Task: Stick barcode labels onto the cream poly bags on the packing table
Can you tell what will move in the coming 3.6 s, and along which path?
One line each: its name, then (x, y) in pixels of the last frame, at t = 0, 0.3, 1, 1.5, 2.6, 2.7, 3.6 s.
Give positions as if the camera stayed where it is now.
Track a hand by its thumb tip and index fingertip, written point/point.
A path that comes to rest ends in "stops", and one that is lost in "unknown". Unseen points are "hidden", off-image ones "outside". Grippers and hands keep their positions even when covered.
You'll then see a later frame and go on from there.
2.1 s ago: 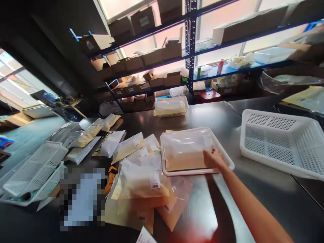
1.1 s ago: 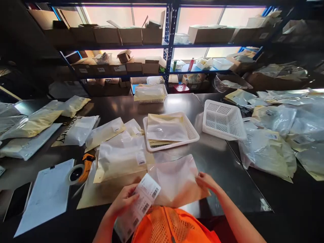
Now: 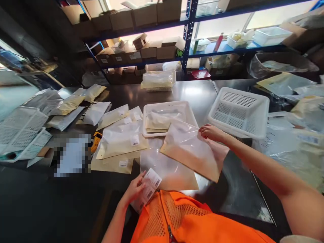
strip of barcode labels: (147, 189) (154, 180) (162, 183) (144, 181) (170, 187) (172, 188) (173, 184)
cream poly bag: (194, 149) (217, 152) stops
left hand: (148, 184)/(149, 180) (156, 177)/(157, 174) (169, 181)/(167, 171) (143, 180)/(140, 180) (172, 186)/(171, 179) (173, 185)/(172, 180) (172, 184)/(165, 184)
right hand: (205, 135)/(206, 140) (196, 158)/(194, 148) (171, 175)/(174, 173) (189, 170)/(194, 173) (179, 179)/(177, 173) (181, 179)/(181, 176) (232, 155)/(239, 158)

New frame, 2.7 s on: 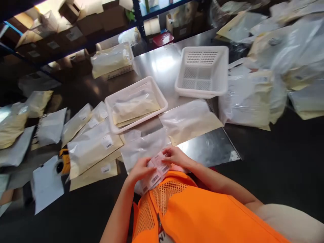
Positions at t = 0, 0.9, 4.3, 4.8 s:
strip of barcode labels: (154, 173) (155, 168) (112, 191) (116, 193)
cream poly bag: (135, 107) (135, 107) (135, 106) (135, 94)
cream poly bag: hidden hidden (136, 118) (137, 98)
left hand: (155, 169)/(154, 165) (153, 169)/(149, 171) (115, 190)/(116, 190) unknown
right hand: (161, 161)/(161, 157) (204, 117)/(210, 117) (140, 117)/(131, 108) (133, 94)/(134, 93)

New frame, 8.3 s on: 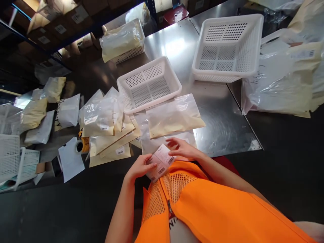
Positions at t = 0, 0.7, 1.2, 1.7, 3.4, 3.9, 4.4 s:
cream poly bag: (175, 115) (175, 115) (175, 115) (176, 115) hidden hidden (164, 140)
left hand: (158, 164)/(157, 163) (152, 168)/(149, 167) (151, 168)/(147, 169) (152, 165)/(149, 165) unknown
right hand: (168, 154)/(166, 142) (188, 119)/(193, 121) (195, 112)/(206, 106) (199, 114)/(200, 117) unknown

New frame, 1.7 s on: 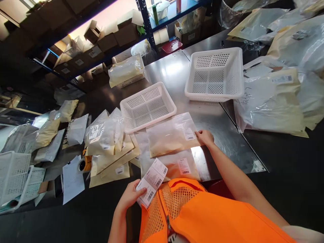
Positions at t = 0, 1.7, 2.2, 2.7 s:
cream poly bag: (172, 134) hidden hidden (160, 160)

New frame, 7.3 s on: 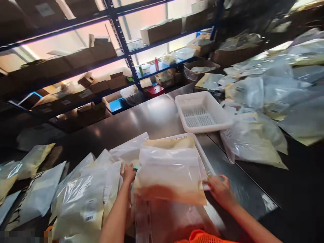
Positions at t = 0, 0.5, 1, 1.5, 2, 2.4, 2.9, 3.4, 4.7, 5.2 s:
strip of barcode labels: (143, 216) (127, 227) outside outside outside outside outside outside outside outside
cream poly bag: (171, 174) (172, 169) (175, 180) outside outside outside outside outside (174, 224) (137, 233)
white plastic basket: (177, 165) (173, 158) stops
left hand: (138, 167)/(136, 168) (104, 205)/(103, 207) unknown
right hand: (213, 185)/(208, 185) (197, 163)/(193, 159) (191, 173)/(189, 168) (185, 209)/(186, 195) outside (186, 221)/(192, 221) (189, 226)/(194, 222) (187, 213)/(189, 205) (151, 157)/(156, 146) (166, 161)/(165, 161)

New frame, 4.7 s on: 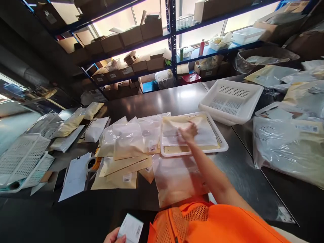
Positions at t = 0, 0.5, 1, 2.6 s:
strip of barcode labels: (130, 229) (143, 207) hidden (164, 199)
cream poly bag: (177, 178) (151, 168) (143, 152) (143, 152)
cream poly bag: (188, 132) (187, 128) (198, 167) (194, 172)
left hand: (130, 229)/(135, 226) (145, 192)/(144, 187) unknown
right hand: (172, 128)/(179, 122) (184, 136)/(182, 137) (196, 151)/(200, 150) (222, 180)/(230, 186)

